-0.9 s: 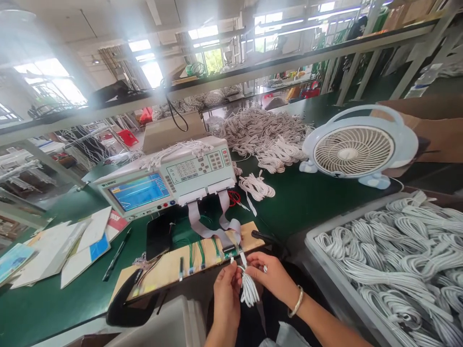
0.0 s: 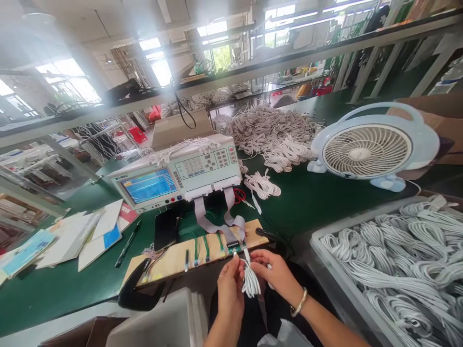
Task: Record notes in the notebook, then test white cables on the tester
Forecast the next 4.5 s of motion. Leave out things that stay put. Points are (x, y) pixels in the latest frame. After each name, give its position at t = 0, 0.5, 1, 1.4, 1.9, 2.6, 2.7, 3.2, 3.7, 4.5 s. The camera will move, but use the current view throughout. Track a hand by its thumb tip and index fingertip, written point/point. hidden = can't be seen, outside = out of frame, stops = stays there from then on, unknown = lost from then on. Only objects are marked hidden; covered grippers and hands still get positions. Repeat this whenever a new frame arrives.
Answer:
coiled white cable: (250, 280) (249, 279) (246, 286) outside hidden hidden hidden hidden hidden hidden
coiled white cable: (275, 275) (275, 275) (275, 275) (275, 275) (252, 283) (257, 281) (259, 283) (253, 278) (250, 277) (256, 274)
left hand: (238, 255)/(238, 260) (232, 247)/(242, 258) (235, 256)/(244, 258) (217, 309)/(217, 305) (250, 278)/(243, 268) (240, 270)/(239, 268) (239, 267)/(239, 269) (241, 260)/(239, 267) (239, 257)/(239, 260) (234, 253)/(245, 258)
right hand: (250, 263)/(249, 256) (244, 249)/(248, 260) (240, 261)/(252, 273) (222, 309)/(222, 314) (248, 272)/(250, 275) (251, 259)/(251, 264) (251, 258)/(249, 261) (248, 252)/(250, 259) (246, 253)/(246, 257) (241, 257)/(247, 268)

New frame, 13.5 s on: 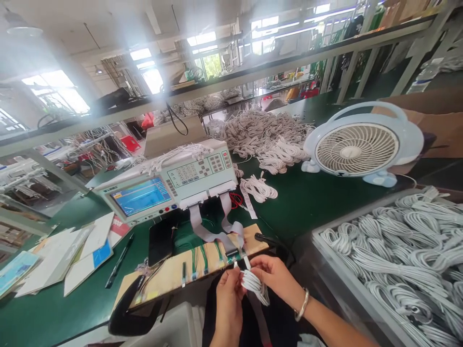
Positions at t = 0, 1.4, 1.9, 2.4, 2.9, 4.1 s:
left hand: (238, 266)/(238, 274) (238, 262)/(247, 263) unknown

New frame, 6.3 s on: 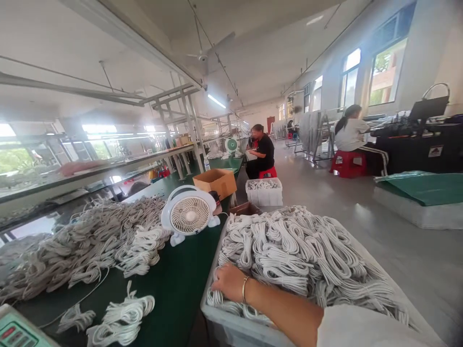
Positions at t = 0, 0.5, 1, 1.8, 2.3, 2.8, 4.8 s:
coiled white cable: (216, 293) (211, 257) (181, 338) outside hidden hidden hidden
right hand: (216, 289)/(213, 290) (212, 262)/(208, 252) (170, 337)/(170, 327) outside outside outside unknown

